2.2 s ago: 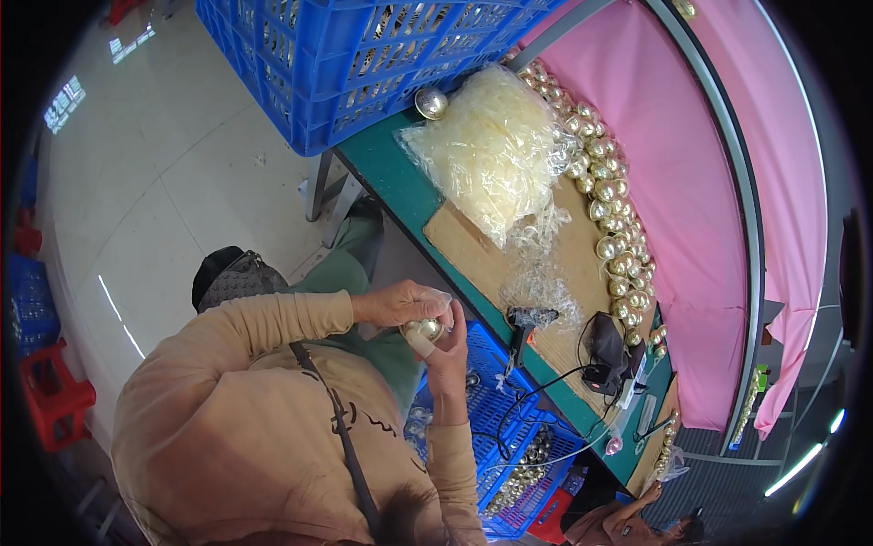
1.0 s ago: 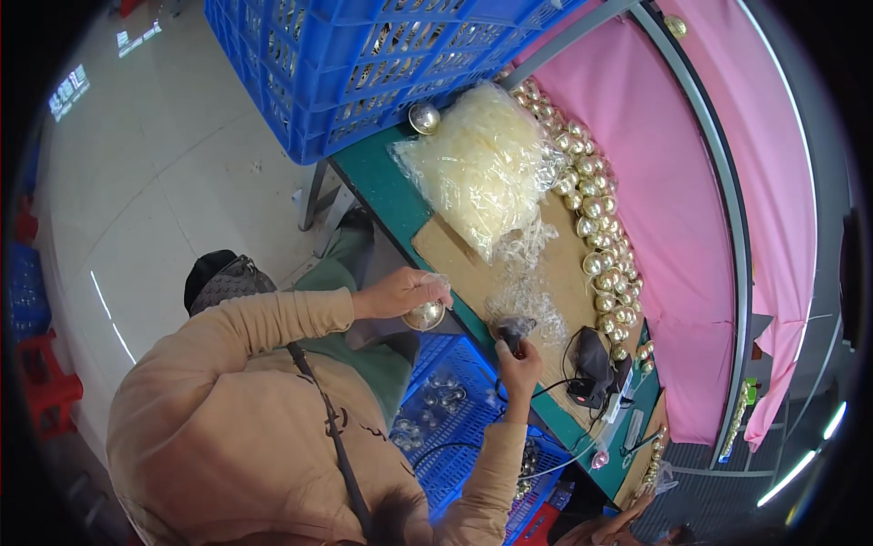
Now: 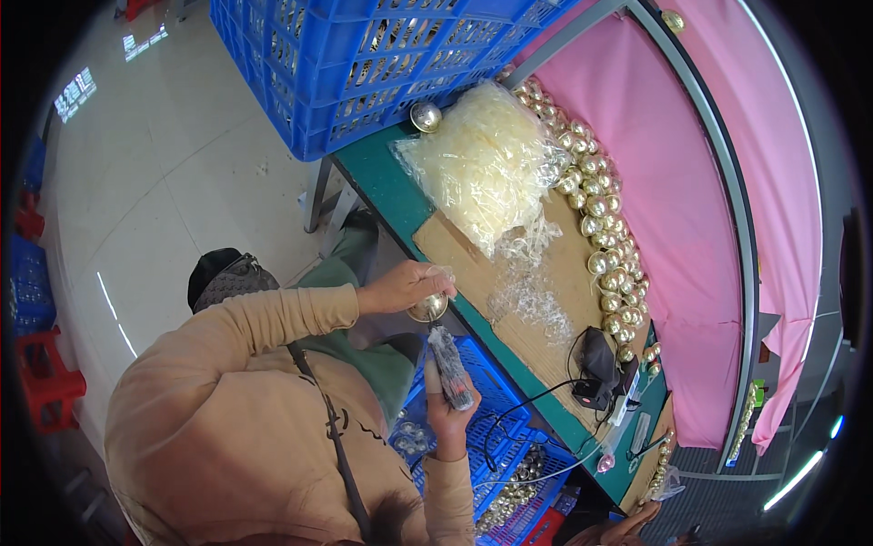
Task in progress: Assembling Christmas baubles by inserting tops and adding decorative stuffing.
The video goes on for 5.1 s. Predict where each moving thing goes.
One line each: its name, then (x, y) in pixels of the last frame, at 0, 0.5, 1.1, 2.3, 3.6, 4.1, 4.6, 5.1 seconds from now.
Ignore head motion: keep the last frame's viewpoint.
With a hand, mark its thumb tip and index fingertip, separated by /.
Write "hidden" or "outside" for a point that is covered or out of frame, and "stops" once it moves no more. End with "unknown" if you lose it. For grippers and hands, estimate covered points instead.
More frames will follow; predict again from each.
gold bauble: (428, 304) (423, 305) (421, 305) (417, 303) (411, 285) (412, 272) (413, 271) (420, 284)
black hot glue gun: (450, 367) (449, 368) (444, 368) (432, 366) (521, 321) stops
clear plastic decorative piece: hidden hidden hidden hidden hidden hidden (545, 268) (532, 287)
left hand: (459, 279)/(460, 294) (455, 279)/(458, 293) (451, 278)/(454, 295) (446, 277)/(449, 293) (441, 257)/(442, 277) (437, 245)/(437, 265) (438, 243)/(439, 263) (449, 257)/(449, 276)
right hand: (440, 365)/(448, 361) (442, 369)/(452, 353) (437, 368)/(448, 351) (430, 366)/(437, 356) (521, 333)/(539, 338) (557, 262)/(562, 253) (564, 264)/(566, 262) (554, 279)/(553, 276)

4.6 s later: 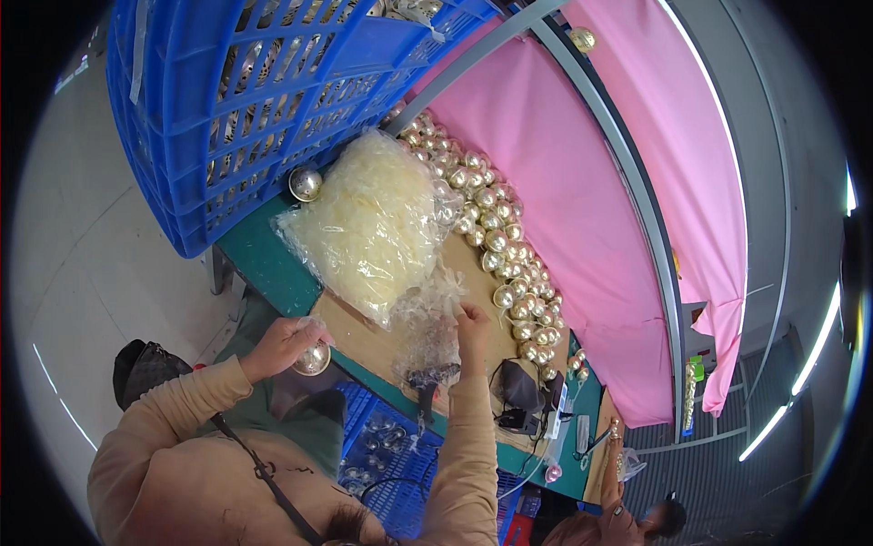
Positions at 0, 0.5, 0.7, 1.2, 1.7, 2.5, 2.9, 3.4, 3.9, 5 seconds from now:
gold bauble: (311, 358) (320, 371) (342, 375) (360, 358) (374, 345) (350, 378) (344, 386) (339, 388) (341, 396) (335, 398)
clear plastic decorative piece: (447, 314) (435, 339) (421, 344) (416, 341) (418, 321) (383, 349) (382, 355) (408, 371) (348, 398) (342, 390)
left hand: (329, 327)/(335, 343) (342, 342)/(347, 356) (378, 354)/(386, 343) (419, 350)/(424, 327) (403, 317)/(410, 319) (372, 340)/(392, 345) (367, 349)/(387, 352) (362, 354)/(380, 350) (367, 367)/(380, 365) (358, 365)/(371, 372)
right hand: (466, 308)/(468, 304) (457, 328)/(456, 324) (449, 330)/(448, 329) (433, 334)/(434, 333) (449, 322)/(449, 314) (403, 351)/(405, 344) (404, 361)/(405, 354) (429, 385)/(427, 381) (371, 412)/(371, 404) (357, 404)/(363, 401)

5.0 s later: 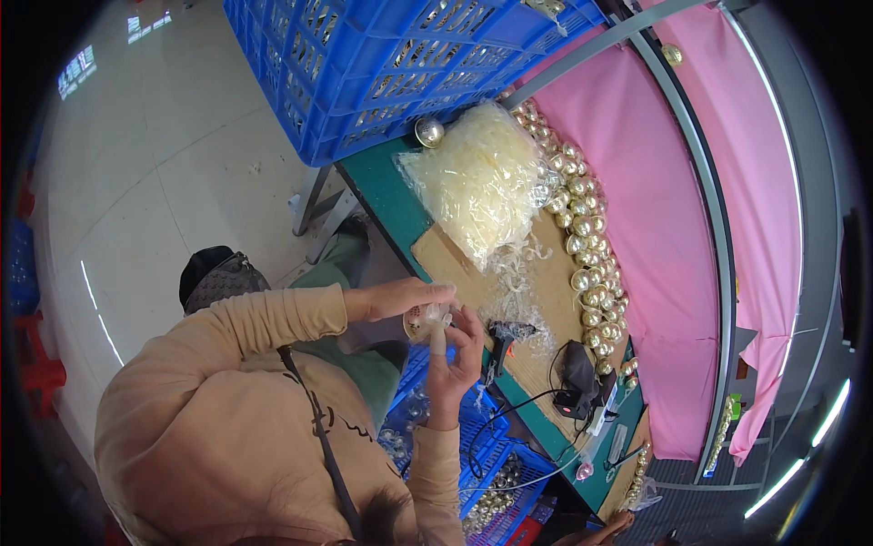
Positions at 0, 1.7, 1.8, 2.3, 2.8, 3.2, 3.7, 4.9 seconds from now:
gold bauble: (426, 322) (404, 324) (401, 324) (404, 321) (409, 318) (406, 317) (408, 323) (434, 412)
clear plastic decorative piece: (435, 315) (418, 310) (417, 312) (419, 314) (422, 316) (421, 317) (417, 325) hidden
left hand: (458, 293)/(463, 308) (415, 331)/(443, 299) (412, 330)/(438, 297) (413, 323)/(438, 296) (417, 326)/(442, 289) (420, 328)/(439, 288) (419, 334)/(435, 289) (413, 327)/(426, 314)
right hand: (446, 331)/(455, 328) (438, 320)/(456, 300) (441, 318)/(454, 303) (396, 329)/(449, 300) (396, 326)/(453, 303) (400, 332)/(447, 305) (427, 332)/(443, 309) (440, 420)/(458, 400)

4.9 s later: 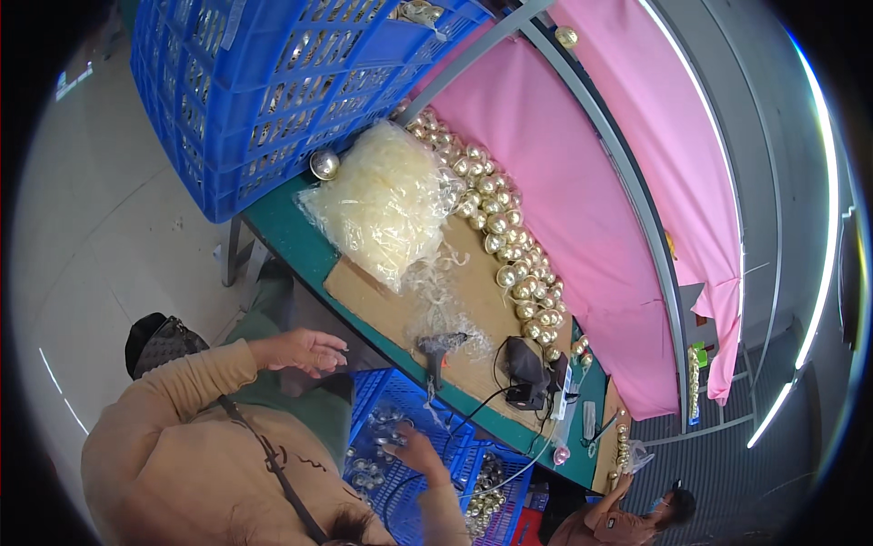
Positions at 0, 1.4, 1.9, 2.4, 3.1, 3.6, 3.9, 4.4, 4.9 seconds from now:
gold bauble: hidden (488, 292) (426, 324) (404, 333) (398, 334) (390, 335) (384, 334) (377, 337) (371, 344)
left hand: (344, 361)/(355, 345) (418, 310)/(423, 296) (417, 351)/(424, 306) (393, 339)/(405, 306) (370, 318)/(378, 295) (373, 335)/(387, 300) (368, 331)/(392, 302) (362, 329)/(384, 311) (361, 319)/(380, 307)
right hand: (399, 443)/(411, 420) (511, 294)/(509, 282) (448, 323)/(455, 310) (418, 335)/(427, 318) (410, 332)/(425, 323) (399, 329)/(414, 319) (390, 328)/(408, 319) (389, 334)/(403, 318) (387, 339)/(397, 320)

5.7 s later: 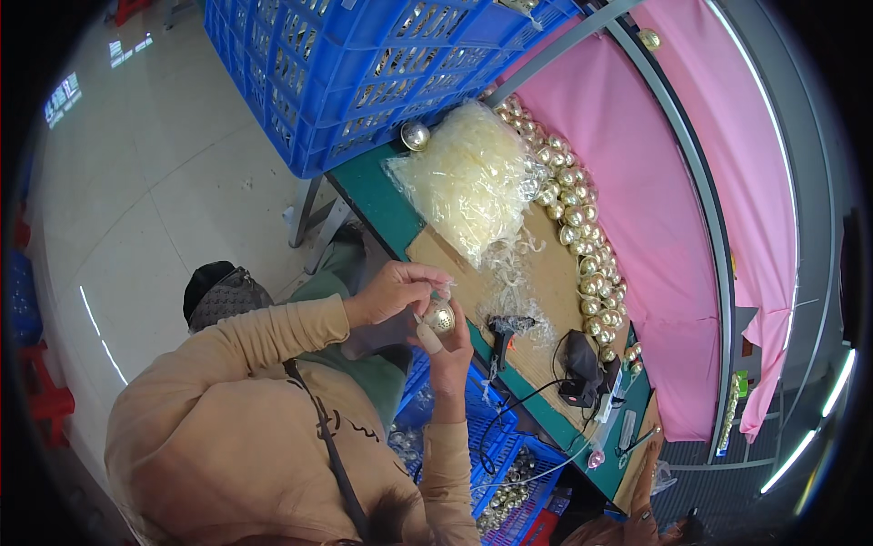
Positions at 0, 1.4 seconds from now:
left hand: (440, 287)/(460, 281) (458, 326)/(480, 301)

